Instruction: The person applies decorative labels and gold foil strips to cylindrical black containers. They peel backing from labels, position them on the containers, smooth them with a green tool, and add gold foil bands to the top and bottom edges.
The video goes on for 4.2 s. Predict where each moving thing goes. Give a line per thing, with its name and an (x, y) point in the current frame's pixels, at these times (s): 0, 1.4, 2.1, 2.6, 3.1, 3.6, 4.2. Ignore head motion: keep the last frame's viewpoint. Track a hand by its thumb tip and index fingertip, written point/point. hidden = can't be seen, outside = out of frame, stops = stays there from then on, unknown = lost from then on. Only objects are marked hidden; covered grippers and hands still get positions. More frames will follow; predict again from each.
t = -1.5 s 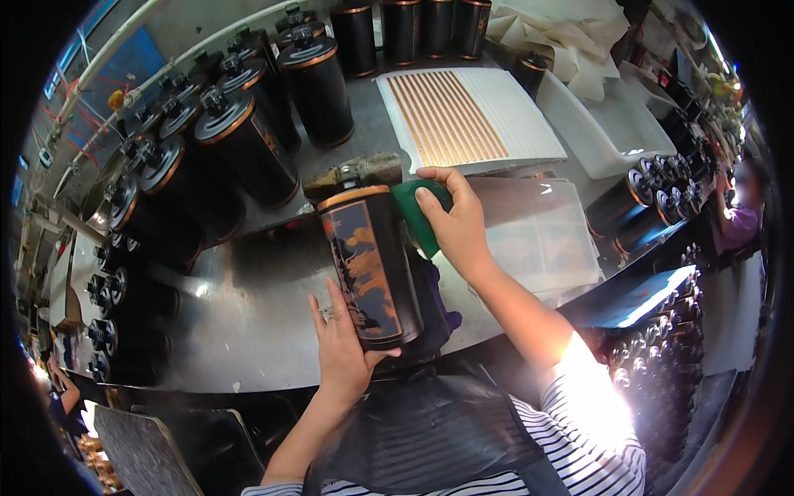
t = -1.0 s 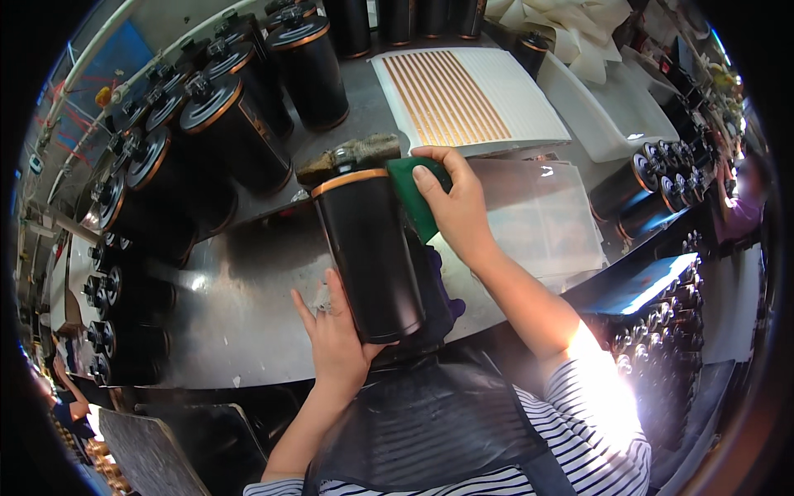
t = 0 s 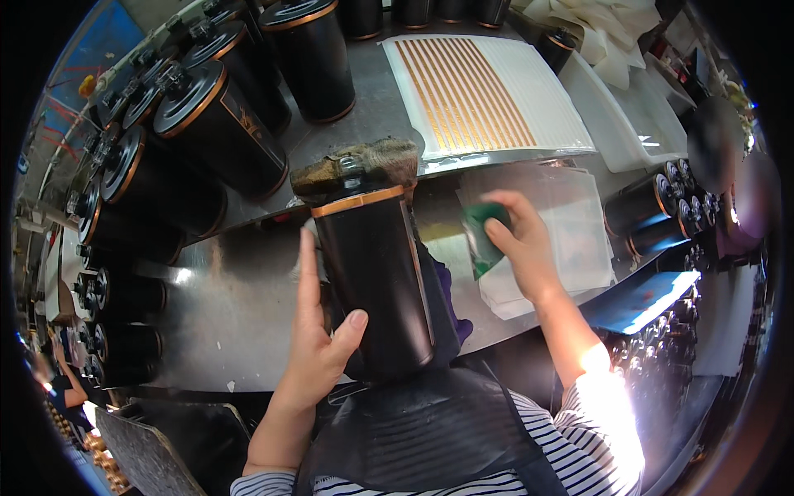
green squeegee: (484, 236) hidden (508, 421) (478, 398) (475, 391) stops
gold foil strip: hidden (500, 274) (438, 401) (408, 362) (408, 360) (406, 361) (424, 357)
left hand: (371, 313)/(316, 231) (495, 337)/(506, 332) (413, 402)/(428, 408) (379, 369)/(367, 371) (372, 362)/(361, 356) (381, 363)/(347, 327) (396, 383)/(401, 361)
right hand: (485, 225)/(484, 199) (505, 346)/(513, 329) (458, 405)/(458, 389) (439, 358)/(444, 352) (435, 352)/(449, 346) stops

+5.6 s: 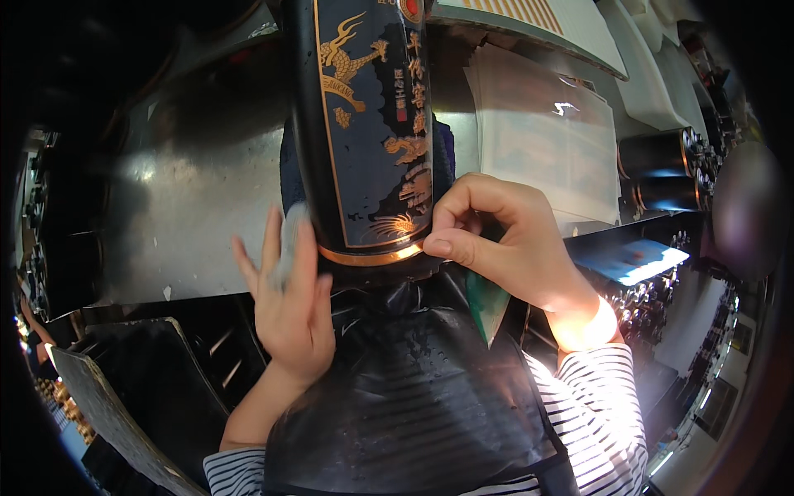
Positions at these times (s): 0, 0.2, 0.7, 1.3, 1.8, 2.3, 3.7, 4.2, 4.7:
black bottle with dragon label and gold band: (362, 122) (364, 129) (361, 124) (352, 122) (353, 104) (357, 118) (358, 115) (356, 114) (351, 113)
green squeegee: (486, 301) (488, 302) (487, 300) (481, 300) (501, 289) (483, 295) (495, 290) (482, 305) (479, 312)
gold foil strip: (375, 258) (417, 250) (377, 258) (374, 255) (398, 251) (420, 247) (386, 259) (392, 254) (370, 259)
left hand: (337, 271)/(321, 226) (382, 291)/(408, 273) (334, 271)/(308, 218) (368, 247)/(307, 170) (423, 255)/(446, 222) (388, 292)/(422, 272) (400, 286)/(439, 264) (365, 304)/(379, 282) (347, 255)/(296, 189)
right hand: (427, 246)/(443, 242) (431, 239)/(443, 235) (425, 242)/(442, 237) (422, 238)/(437, 235) (450, 209)/(449, 214) (430, 230)/(437, 231) (451, 211)/(446, 225) (425, 246)/(439, 243) (425, 254)/(435, 249)

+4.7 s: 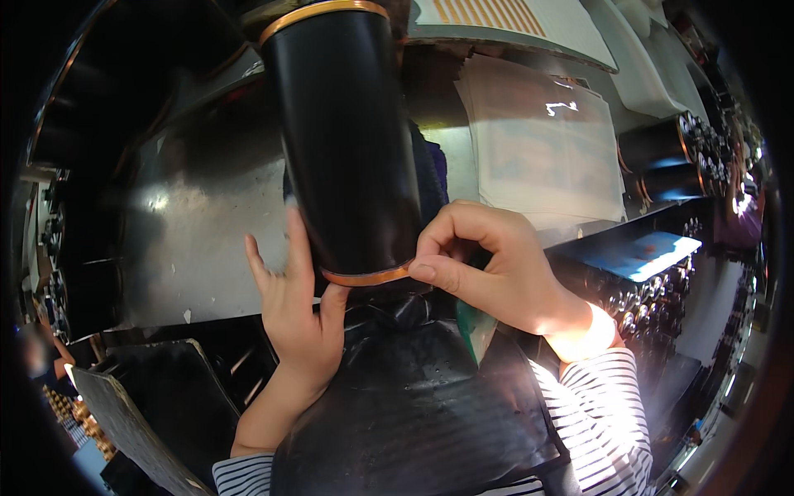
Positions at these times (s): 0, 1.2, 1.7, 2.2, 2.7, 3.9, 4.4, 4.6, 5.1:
green squeegee: (475, 322) hidden (538, 190) (456, 259) (455, 256) (444, 274) (453, 261) (458, 310) (529, 225)
gold foil strip: (370, 278) (388, 273) (382, 267) (375, 273) (374, 274) (379, 274) (379, 275) (381, 275) (370, 282)
left hand: (351, 274)/(300, 216) (385, 270)/(290, 172) (377, 281)/(269, 163) (349, 259)/(282, 180) (379, 267)/(269, 164) (388, 256)/(325, 142) (380, 264)/(279, 153) (398, 290)/(263, 159) outside
right hand: (421, 270)/(431, 265) (456, 285)/(421, 259) (552, 155)/(528, 156) (454, 239)/(457, 209) (456, 236)/(458, 211) (441, 260)/(445, 228) (449, 242)/(454, 211) (457, 291)/(468, 256) (541, 209)/(544, 184)

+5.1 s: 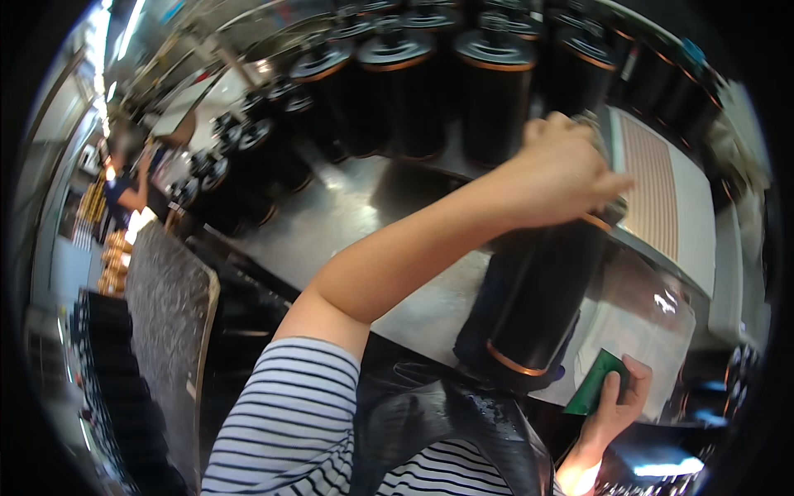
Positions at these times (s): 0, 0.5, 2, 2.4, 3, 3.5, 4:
green squeegee: (598, 382) (624, 373) (604, 307) (514, 351) (591, 434) (618, 396) (615, 398)
black cylindrical bottle: hidden hidden hidden hidden (270, 197) (545, 282) (545, 286)
left hand: (622, 188)/(593, 188) (596, 189)/(578, 175) (96, 274)/(88, 264) (106, 404)/(97, 398) (137, 197)/(139, 165) (565, 170)/(549, 171) (531, 160)/(540, 147)
right hand: (610, 375)/(620, 361) (637, 365)/(646, 350) (607, 278)/(610, 259) (520, 338)/(518, 304) (607, 393)/(592, 400) (585, 370)/(588, 368) (585, 365)/(587, 366)

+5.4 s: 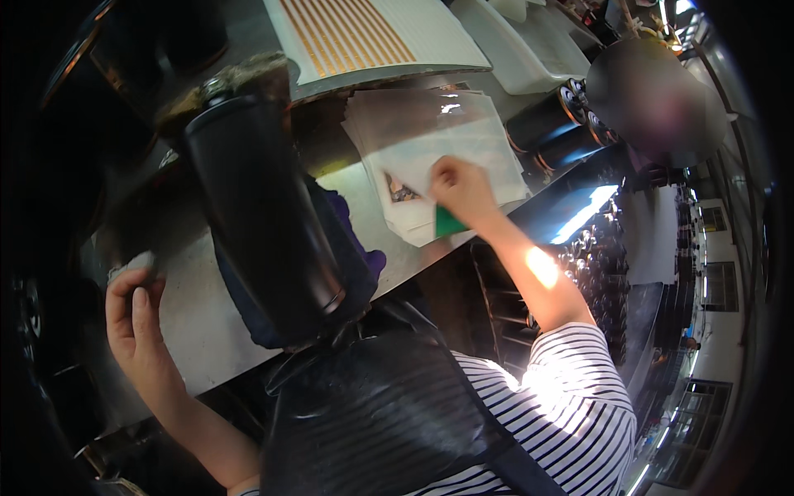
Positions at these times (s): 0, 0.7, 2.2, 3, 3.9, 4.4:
green squeegee: (448, 219) (495, 156) (585, 24) (500, 344) (598, 376) (488, 300)
translucent cover sheet: (437, 149) (489, 98) outside hidden hidden hidden
decorative dragon label: (402, 190) (402, 190) (106, 286) (282, 210) (408, 214) (366, 222)
left hand: (135, 290)/(141, 270) (123, 299)/(121, 252) (24, 281)/(47, 247) (164, 426)/(101, 136) (296, 412)/(260, 328) (332, 303)/(254, 277)
right hand: (438, 183)/(437, 181) (495, 131)/(500, 126) outside (347, 330)/(319, 265) (530, 284)/(549, 227) (397, 247)/(405, 193)

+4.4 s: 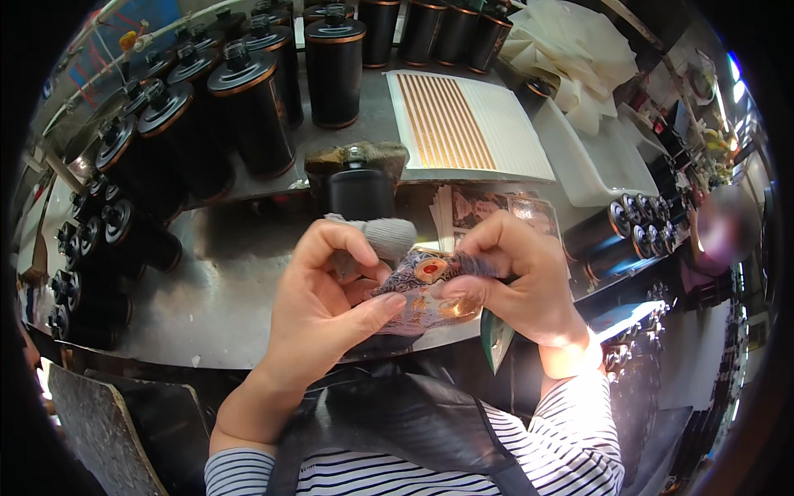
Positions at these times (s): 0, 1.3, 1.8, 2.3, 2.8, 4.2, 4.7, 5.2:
green squeegee: (496, 335) (538, 302) (530, 356) (439, 268) (439, 255) (425, 302) stops
black cylindrical bottle: (361, 205) (361, 252) (362, 249) (364, 243) (364, 243) (363, 247) stops
decorative dragon label: (428, 291) (503, 275) (506, 332) (369, 294) (359, 286) (350, 286) (364, 289) (363, 289)
left hand: (403, 297)/(366, 268) (360, 239)/(320, 173) (374, 340)/(380, 292) (336, 208)/(324, 221) (322, 205)/(320, 219) (335, 234)/(304, 189) (321, 184)/(321, 168) (310, 191)/(320, 175)
right hand: (448, 286)/(460, 255) (518, 234)/(525, 228) (505, 295)/(513, 272) (400, 201)/(406, 213) (414, 190)/(406, 212) (388, 262)/(406, 192) (384, 277)/(402, 191) (384, 277)/(402, 186)

